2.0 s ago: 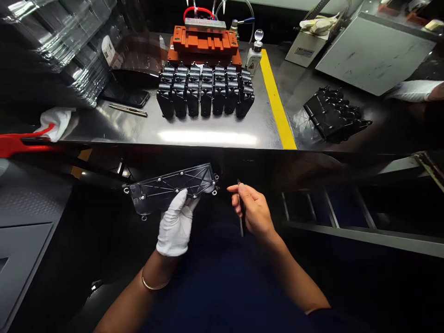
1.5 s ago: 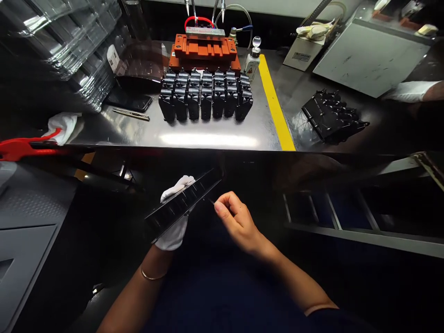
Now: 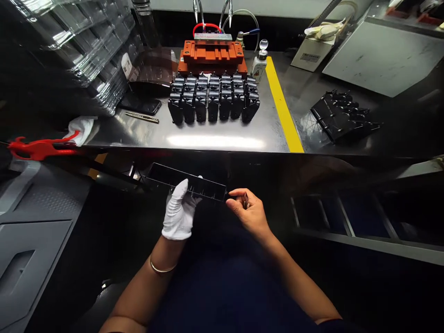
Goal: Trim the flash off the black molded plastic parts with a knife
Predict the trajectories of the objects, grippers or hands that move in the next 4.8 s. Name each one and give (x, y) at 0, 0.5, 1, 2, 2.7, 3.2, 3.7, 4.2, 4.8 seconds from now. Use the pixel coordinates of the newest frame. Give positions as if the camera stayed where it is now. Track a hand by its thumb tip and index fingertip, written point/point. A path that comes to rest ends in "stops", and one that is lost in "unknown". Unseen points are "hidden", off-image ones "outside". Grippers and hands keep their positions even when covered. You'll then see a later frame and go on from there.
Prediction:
black molded plastic part: (186, 185) (174, 198) (163, 211) (159, 189) (185, 202) (201, 204) (194, 236) (186, 247) (193, 242)
slim metal craft knife: (244, 200) (217, 205) (215, 195) (232, 200) (230, 199) (224, 222) (245, 188) (246, 204) (237, 186)
left hand: (184, 180)/(187, 178) (194, 190)/(172, 177) (193, 199)/(159, 183) (160, 185)/(163, 180) (181, 186)/(187, 183) (202, 188)/(199, 187) (205, 219)/(214, 211) (201, 225)/(213, 220) (204, 221)/(212, 227)
right hand: (226, 202)/(229, 199) (221, 211)/(212, 206) (215, 200)/(206, 194) (232, 204)/(226, 198) (230, 202)/(225, 201) (224, 223)/(216, 219) (241, 188)/(233, 185) (243, 210)/(234, 207) (237, 191)/(230, 190)

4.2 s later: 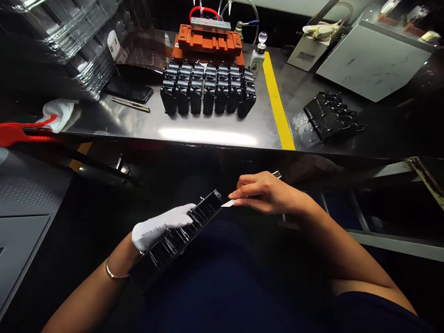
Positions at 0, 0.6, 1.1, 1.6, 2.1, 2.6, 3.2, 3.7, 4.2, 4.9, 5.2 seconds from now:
black molded plastic part: (177, 240) (184, 236) (194, 234) (199, 209) (209, 208) (212, 214) (202, 213) (210, 222) (209, 221) stops
slim metal craft knife: (239, 198) (231, 180) (224, 188) (238, 185) (247, 205) (250, 211) (250, 208) (240, 210) (239, 215) (237, 211) (246, 222)
left hand: (193, 218)/(206, 214) (196, 214)/(205, 220) (205, 216)/(208, 217) (211, 209)/(204, 194) (211, 227)/(203, 197) (217, 236)/(209, 204) (200, 219)/(197, 202) (200, 226)/(205, 220) (205, 225)/(207, 205) (205, 216)/(208, 210) (206, 220)/(210, 206)
right hand: (236, 204)/(227, 201) (231, 185)/(224, 183) (226, 191)/(219, 193) (236, 190)/(228, 188) (226, 219)/(244, 213) (226, 229)/(251, 222) (238, 208)/(242, 216) (239, 212)/(248, 223) (234, 245)/(240, 221) (222, 233)/(239, 217) (238, 238)/(249, 225)

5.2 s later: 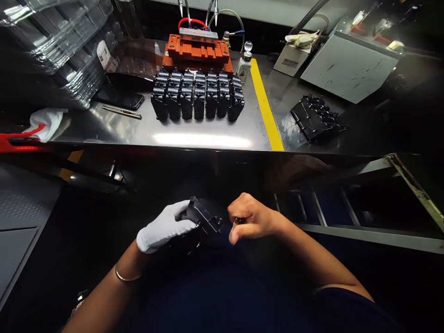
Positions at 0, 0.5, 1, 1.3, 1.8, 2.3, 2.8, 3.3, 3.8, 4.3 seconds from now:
black molded plastic part: (199, 222) (198, 186) (187, 203) (190, 204) (189, 206) (189, 209) (190, 206) (191, 208) (194, 212) (206, 203)
slim metal craft knife: (236, 223) (234, 195) (211, 192) (214, 196) (217, 200) (218, 207) (224, 229) (223, 218) (226, 220) (263, 194)
left hand: (199, 223)/(203, 209) (179, 190)/(167, 178) (186, 200)/(190, 194) (190, 200)/(195, 195) (189, 202)/(194, 197) (191, 212)/(194, 207) (193, 215)/(197, 205) (195, 209)/(196, 207) (192, 205)/(198, 206) (198, 218)/(201, 217)
right hand: (227, 238)/(240, 226) (218, 192)/(224, 202) (216, 194)/(210, 196) (214, 200)/(215, 201) (219, 205)/(218, 205) (221, 206)/(218, 216) (212, 249)/(228, 234) (214, 229)/(228, 225) (225, 222)/(230, 224) (241, 204)/(237, 187)

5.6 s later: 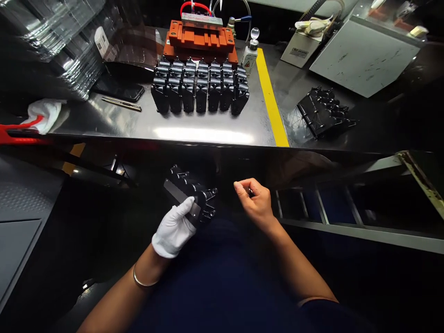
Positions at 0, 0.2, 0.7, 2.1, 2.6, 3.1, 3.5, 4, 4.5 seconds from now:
black molded plastic part: (189, 195) (191, 199) (194, 200) (210, 219) (188, 197) (196, 201) (199, 204) stops
slim metal craft knife: (250, 191) (247, 178) (229, 218) (255, 204) (223, 192) (223, 202) (228, 207) stops
left hand: (194, 201)/(194, 196) (195, 213)/(200, 204) (202, 215)/(208, 207) (202, 210)/(211, 205) (187, 204)/(189, 194) (195, 206)/(202, 190) (193, 207)/(202, 192) (196, 208)/(198, 201) (196, 208)/(202, 196)
right hand: (234, 184)/(236, 190) (243, 184)/(241, 187) (218, 235)/(234, 221) (242, 230)/(253, 234) (222, 194)/(214, 203) (222, 202)/(214, 210) (231, 200)/(221, 202) (229, 209)/(220, 208) (229, 210)/(219, 209)

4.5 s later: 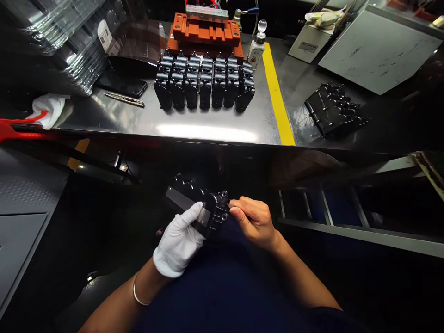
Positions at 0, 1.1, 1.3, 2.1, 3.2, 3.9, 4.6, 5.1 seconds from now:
black molded plastic part: (198, 203) (197, 204) (196, 203) hidden (180, 196) (197, 206) (199, 204) (192, 196)
slim metal craft knife: (229, 206) (231, 206) (231, 204) (224, 209) (244, 190) (258, 211) (257, 208) (246, 219)
left hand: (198, 207)/(204, 195) (201, 210)/(205, 197) (203, 209)/(202, 204) unknown
right hand: (232, 209)/(221, 208) (233, 210)/(223, 209) (233, 207)/(223, 202) (226, 213)/(225, 228) (239, 193)/(239, 189) (231, 230)/(243, 235) (231, 219)/(243, 225) (235, 235)/(235, 224)

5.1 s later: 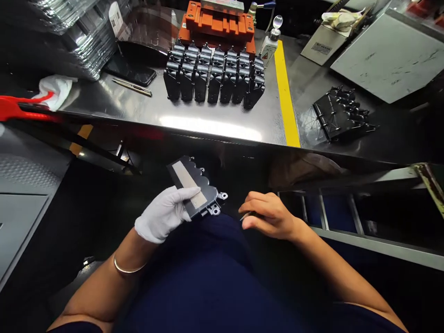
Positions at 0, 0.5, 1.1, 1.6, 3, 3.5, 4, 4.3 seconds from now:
black molded plastic part: (195, 189) (213, 201) (201, 227) (203, 242) (205, 228) (206, 225) (212, 233) (208, 231)
slim metal craft knife: (247, 215) (242, 207) (232, 216) (235, 217) (222, 218) (223, 214) (234, 232) (231, 223)
left hand: (200, 189)/(204, 187) (205, 201)/(208, 198) (208, 201)/(209, 209) (219, 217)/(212, 226) (211, 205)/(209, 211) (207, 200)/(205, 208) (213, 209)/(210, 217) (211, 206)/(209, 214)
right hand: (235, 229)/(236, 218) (218, 213)/(219, 187) (229, 205)/(218, 206) (224, 229)/(224, 229) (226, 216)/(238, 232) (229, 212)/(227, 225) (233, 231)/(244, 242) (219, 247)/(241, 234)

